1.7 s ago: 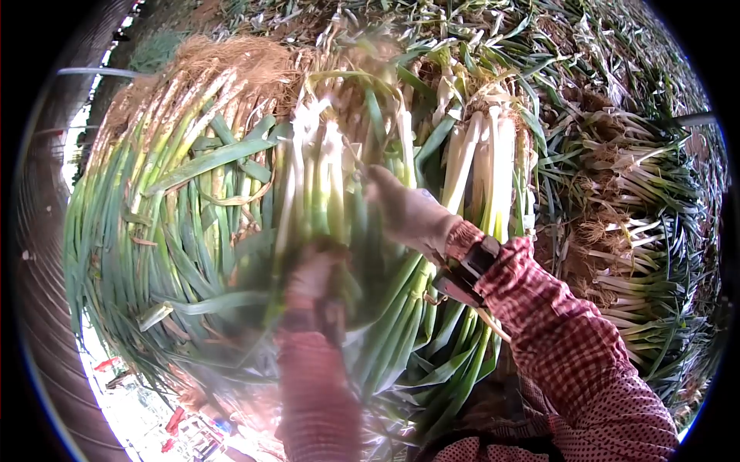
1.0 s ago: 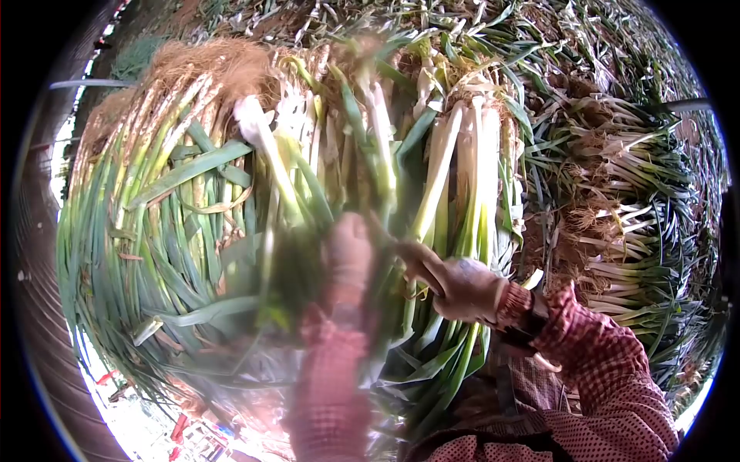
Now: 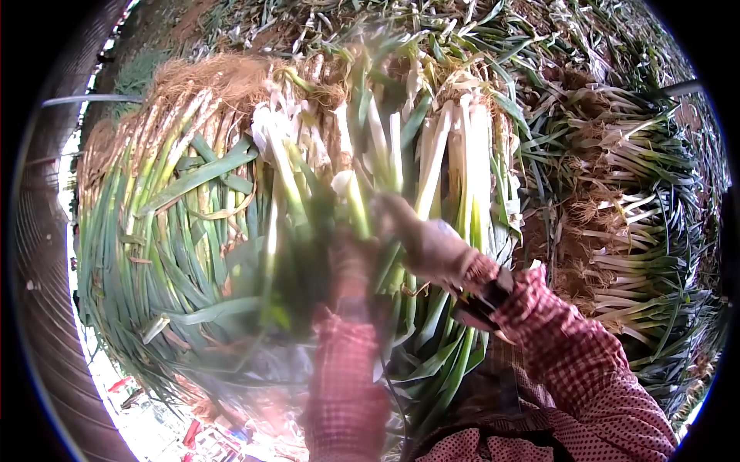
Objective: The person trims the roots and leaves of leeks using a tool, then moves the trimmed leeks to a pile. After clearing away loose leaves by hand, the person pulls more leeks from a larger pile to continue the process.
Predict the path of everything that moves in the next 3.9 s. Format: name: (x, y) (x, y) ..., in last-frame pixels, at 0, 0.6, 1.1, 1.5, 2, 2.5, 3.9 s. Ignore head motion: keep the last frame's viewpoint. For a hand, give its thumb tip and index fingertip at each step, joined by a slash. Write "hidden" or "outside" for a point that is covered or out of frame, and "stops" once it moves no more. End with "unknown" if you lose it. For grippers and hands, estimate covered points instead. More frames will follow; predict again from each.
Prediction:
small trimming knife: (375, 196) (368, 154) (353, 161) (366, 168) (398, 215) (376, 260) (355, 149)
long white-stemmed leek: (357, 211) (353, 202) (432, 192) (404, 174) (404, 174) (404, 174) hidden
slender white-stemmed leek: hidden hidden hidden (341, 164) (366, 184) (356, 201) (352, 194)
left hand: (375, 238)/(357, 229) (375, 237)/(363, 236) (411, 226)/(404, 211) (352, 183)/(334, 191) (362, 218)/(354, 214) (339, 222)/(330, 214) (360, 220)/(348, 218)
right hand: (406, 246)/(391, 195) (392, 208)/(374, 176) (395, 210)/(373, 176) (411, 224)/(383, 182) (438, 277)/(419, 217) (416, 304)/(393, 255) (384, 197)/(369, 151)

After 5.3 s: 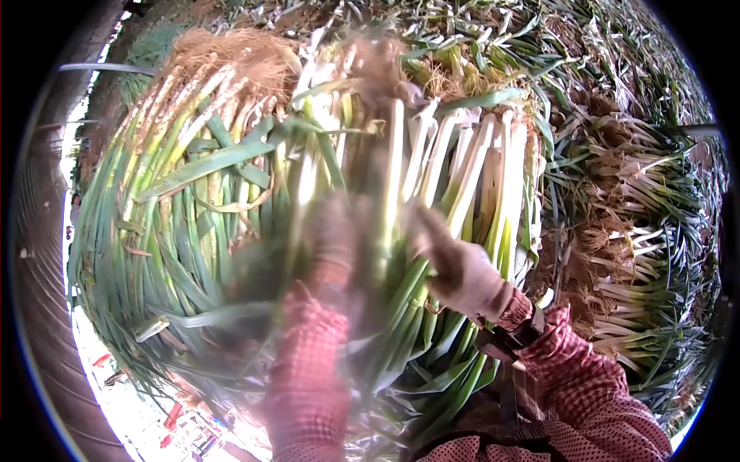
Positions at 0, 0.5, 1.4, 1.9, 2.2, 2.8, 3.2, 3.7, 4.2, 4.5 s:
small trimming knife: (408, 219) (377, 208) (385, 213) (383, 195) (396, 197) (534, 235) (520, 186) (561, 204) (418, 200) (412, 182)
leek with loose white skin: (306, 185) (313, 133) (304, 155) (334, 181) (365, 196) (429, 215) hidden hidden hidden hidden
thin leek with roots: hidden hidden hidden hidden hidden hidden hidden hidden (341, 185) (311, 188)
bunch of trimmed leeks: (474, 214) (474, 214) (474, 214) (474, 214) (474, 214) (474, 233) (481, 211) (512, 218) (473, 219) (473, 219)
left hand: (372, 199)/(344, 203) (322, 157)/(317, 161) (307, 170)/(295, 159) (347, 201)/(345, 198) (377, 220)/(348, 202) (435, 251)/(407, 229) (446, 227)/(399, 221) (469, 259)/(461, 260) (340, 219)/(329, 220) (413, 236)/(403, 227)
right hand: (440, 272)/(424, 205) (414, 269)/(401, 211) (413, 275)/(402, 224) (421, 261)/(410, 197) (434, 254)/(424, 193) (524, 273)/(541, 216) (516, 248)/(527, 191) (560, 251)/(566, 186) (474, 254)/(443, 199) (467, 243)/(426, 187)

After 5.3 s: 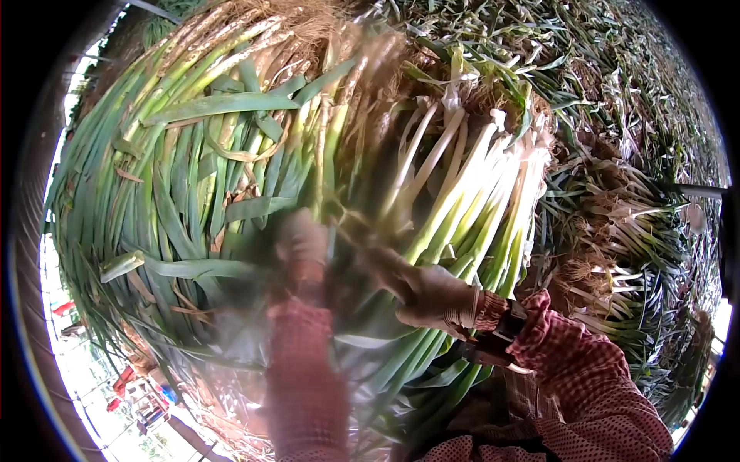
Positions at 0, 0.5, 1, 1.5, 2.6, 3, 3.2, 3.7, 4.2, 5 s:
small trimming knife: (353, 225) (356, 232) (353, 204) (446, 146) (461, 233) (579, 259) hidden hidden hidden hidden
thin leek with roots: (320, 185) (324, 200) (329, 218) (386, 221) (380, 315) hidden hidden hidden hidden hidden
bunch of trimmed leeks: (468, 231) (468, 231) (468, 231) (468, 231) (468, 231) (468, 231) (468, 231) (498, 196) (488, 217) (514, 228)
left hand: (321, 222)/(307, 221) (316, 236)/(311, 238) (312, 288)/(306, 267) (285, 361)/(282, 358) (332, 417)/(319, 413) (234, 428)/(221, 426) unknown
right hand: (405, 298)/(382, 242) (390, 291)/(369, 244) (380, 244)/(359, 201) (454, 206)/(448, 155) (493, 288)/(474, 227) (568, 296)/(590, 265) unknown

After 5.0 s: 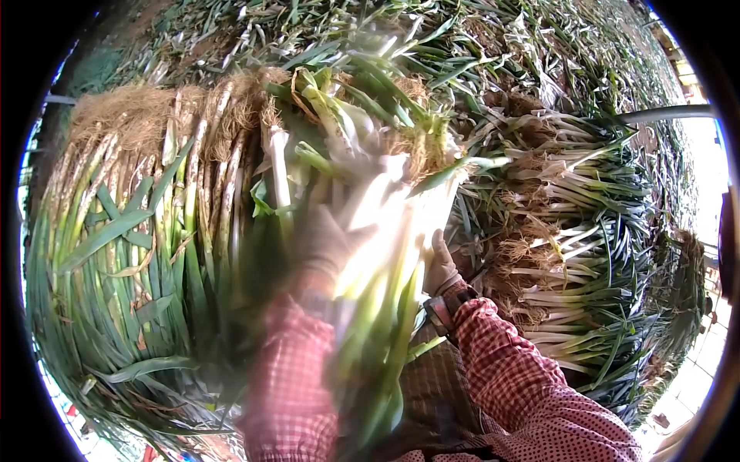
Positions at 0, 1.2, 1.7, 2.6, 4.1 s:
bunch of trimmed leeks: (387, 254) (363, 255) (299, 308) hidden (606, 208)
left hand: (381, 227)/(323, 212) (328, 215)/(309, 195) (239, 313)/(208, 236) unknown
right hand: (442, 229)/(410, 231) (423, 225)/(376, 224) (285, 353)/(269, 298) unknown

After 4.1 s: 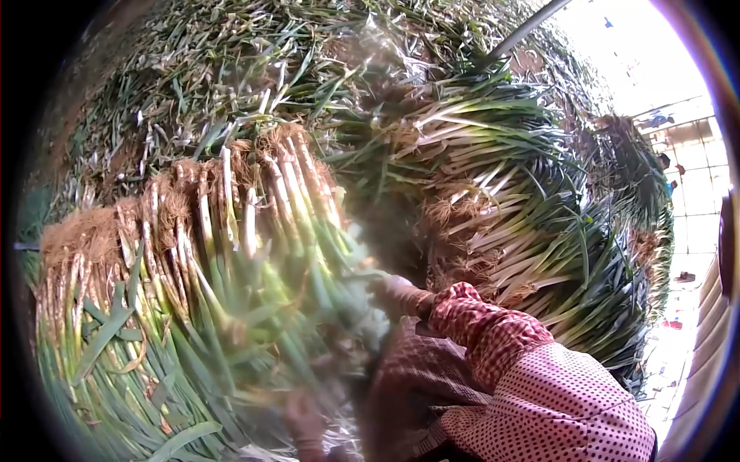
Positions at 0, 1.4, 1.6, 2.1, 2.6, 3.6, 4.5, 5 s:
bunch of trimmed leeks: (480, 133) (468, 119) (463, 118) (461, 135) stops
handful of loose leek leaves: hidden (388, 150) (389, 151) (379, 159) (401, 157) (341, 128) hidden hidden
clump of leaves and peelings: hidden hidden hidden hidden hidden (388, 121) (406, 158) (326, 94)
left hand: (307, 394)/(303, 393) (448, 158)/(439, 153) (434, 161)/(424, 161) (406, 165)/(400, 156) (413, 156)/(408, 155) (401, 153)/(397, 129) (404, 171)/(404, 168) (331, 129)/(323, 114)
right hand: (370, 302)/(369, 292) (431, 144)/(425, 139) (432, 146)/(420, 130) (459, 143)/(446, 118) (458, 146)/(443, 125) (443, 136)/(426, 113) (454, 145)/(440, 132) (455, 143)/(438, 131)

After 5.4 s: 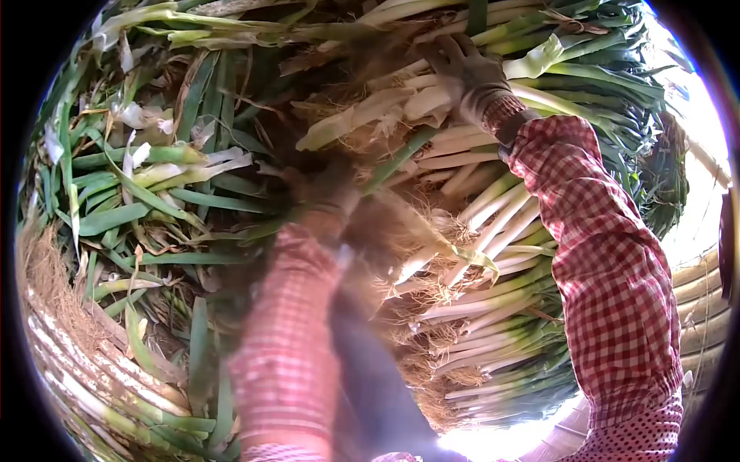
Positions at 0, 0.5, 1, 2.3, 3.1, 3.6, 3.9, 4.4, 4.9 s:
bunch of trimmed leeks: (486, 81) (486, 81) (486, 81) (491, 105) (497, 83) (524, 70) (503, 55) (486, 48) (486, 48)
tuft of roots and skin: (347, 179) (308, 221) (143, 201) (143, 201) (143, 201) (143, 201) (143, 201) hidden hidden
loose yellow-green leaf scraps: (208, 29) (208, 29) (208, 29) (208, 29) (208, 29) (208, 29) (208, 29) (188, 22) (150, 109)
left hand: (370, 178)/(347, 157) (290, 257)/(298, 245) (412, 142)/(371, 134) (200, 195)/(205, 190) (225, 136)/(235, 138) (438, 106)/(434, 78) (232, 106)/(238, 99) (282, 5)/outside (113, 159)/(110, 126)
right hand: (450, 96)/(421, 45) (448, 94)/(423, 45) (443, 93)/(419, 44) (470, 177)/(452, 150) (448, 54)/(448, 50) (449, 115)/(441, 91) (484, 25)/(497, 3) (459, 38)/outside (440, 8)/outside

